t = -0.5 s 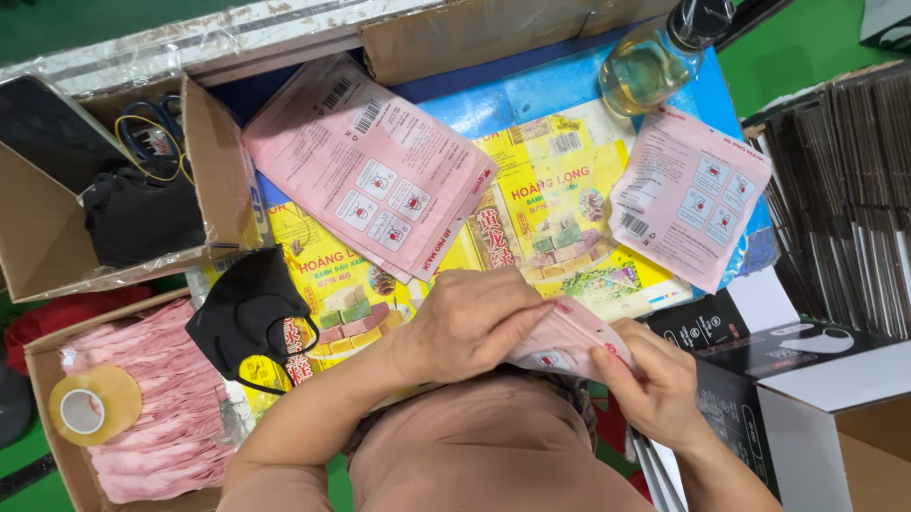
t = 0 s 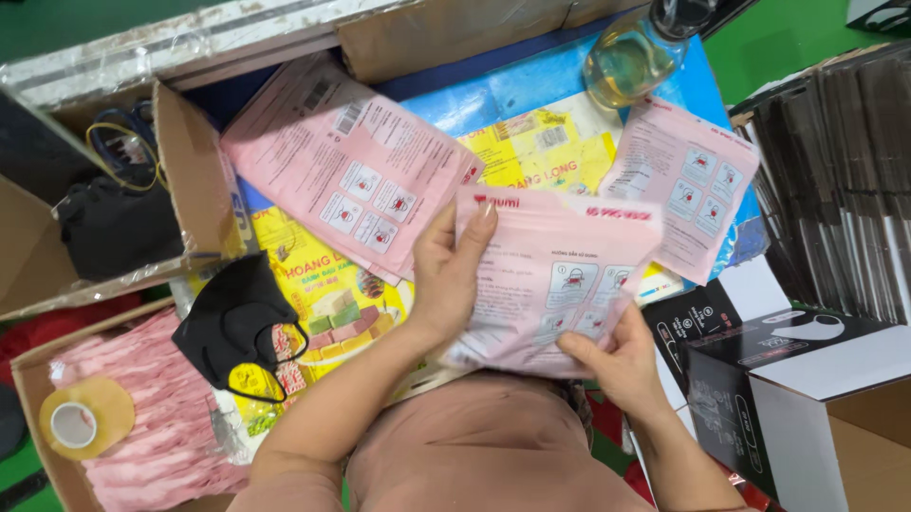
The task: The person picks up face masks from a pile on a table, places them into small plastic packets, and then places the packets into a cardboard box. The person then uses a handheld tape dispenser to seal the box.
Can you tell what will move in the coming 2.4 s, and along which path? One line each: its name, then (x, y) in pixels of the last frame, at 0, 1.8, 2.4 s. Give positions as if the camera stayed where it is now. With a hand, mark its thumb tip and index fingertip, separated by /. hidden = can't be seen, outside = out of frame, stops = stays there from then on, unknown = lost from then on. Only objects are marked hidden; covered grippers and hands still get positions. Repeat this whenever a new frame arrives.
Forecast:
pink plastic mask packet: (548, 282) (594, 212) (594, 212)
bunch of black face masks: hidden outside (479, 200)
left hand: (489, 220)/(502, 208) outside (432, 210)/(429, 174)
right hand: (582, 337)/(615, 269) (514, 272)/(518, 256) (496, 210)/(512, 169)

